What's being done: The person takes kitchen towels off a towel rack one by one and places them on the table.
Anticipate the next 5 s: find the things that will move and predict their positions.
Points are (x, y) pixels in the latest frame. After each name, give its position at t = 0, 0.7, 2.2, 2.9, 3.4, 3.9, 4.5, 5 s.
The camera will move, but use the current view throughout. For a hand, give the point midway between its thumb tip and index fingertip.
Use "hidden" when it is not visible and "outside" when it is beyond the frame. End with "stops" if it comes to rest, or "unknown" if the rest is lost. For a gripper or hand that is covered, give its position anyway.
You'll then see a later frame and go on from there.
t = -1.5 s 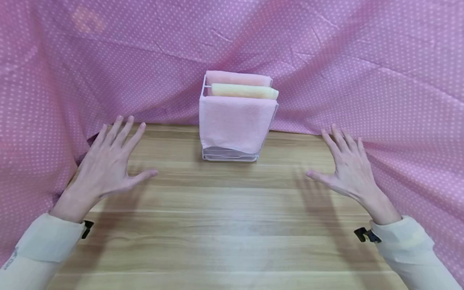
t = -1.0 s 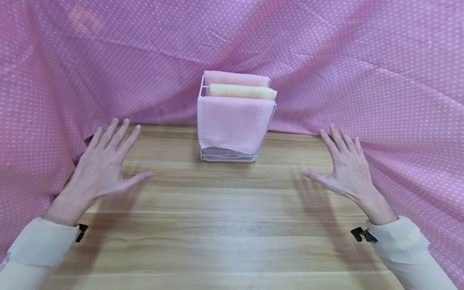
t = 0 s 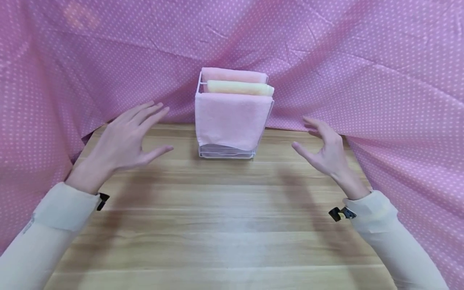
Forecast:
pink towel: (231, 120) (231, 120) (231, 123) (230, 120) (230, 115) (229, 109) (227, 97) (220, 83)
left hand: (167, 128) (200, 113) (230, 100) (229, 98) (226, 92) (225, 84) (220, 69) (210, 51)
right hand: (294, 131) (283, 117) (267, 103) stops

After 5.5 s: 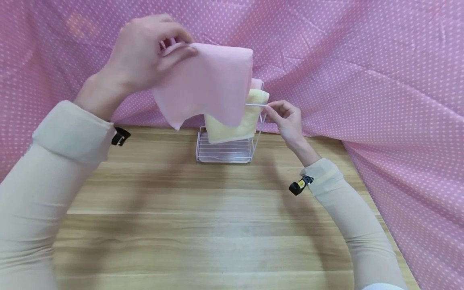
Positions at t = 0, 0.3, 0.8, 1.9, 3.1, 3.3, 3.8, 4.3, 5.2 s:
pink towel: (205, 82) (191, 83) (166, 108) (126, 167) (104, 212) (111, 206) (125, 198) (129, 195) (139, 198)
left hand: (190, 49) (174, 47) (149, 73) (112, 159) (96, 196) (105, 186) (126, 174) (134, 172) (143, 162)

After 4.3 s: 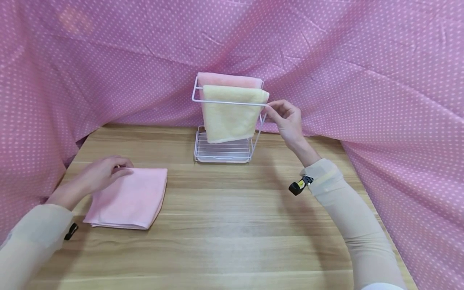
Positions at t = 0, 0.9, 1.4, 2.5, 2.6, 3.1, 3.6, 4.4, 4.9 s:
pink towel: (128, 197) (148, 200) stops
left hand: (131, 172) (141, 162) (161, 131) (227, 93) (230, 91) (239, 88) (238, 92) (231, 90) (226, 82)

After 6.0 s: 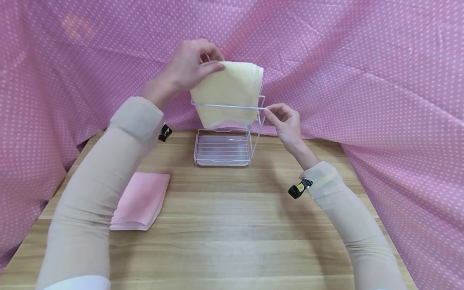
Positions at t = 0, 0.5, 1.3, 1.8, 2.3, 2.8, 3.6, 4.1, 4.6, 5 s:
pale yellow towel: (227, 93) (224, 82) (212, 74) (198, 77) (192, 97) (187, 135) (195, 191) (198, 215) (200, 212) (196, 205)
left hand: (220, 65) (214, 56) (192, 46) (178, 47) (173, 71) (176, 106) (186, 171) (193, 195) (197, 183) (199, 176)

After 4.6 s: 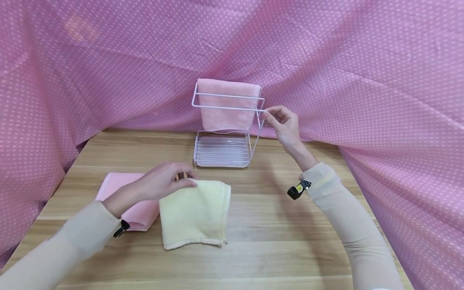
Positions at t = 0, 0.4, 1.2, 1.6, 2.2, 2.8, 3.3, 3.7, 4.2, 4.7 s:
pale yellow towel: (195, 213) (191, 206) (192, 199) stops
left hand: (193, 184) (196, 178) (200, 170) (200, 170) (206, 158) (218, 128) (225, 103) (226, 89) (226, 85) (221, 85)

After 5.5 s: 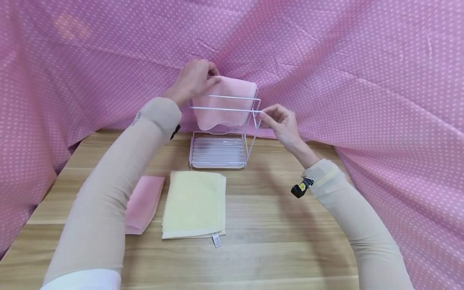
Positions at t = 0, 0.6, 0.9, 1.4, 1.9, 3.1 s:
pink towel: (223, 101) (222, 94) (222, 87) (220, 77) (221, 70) (208, 105)
left hand: (215, 79) (216, 72) (215, 66) (210, 56) (210, 48) (198, 68)

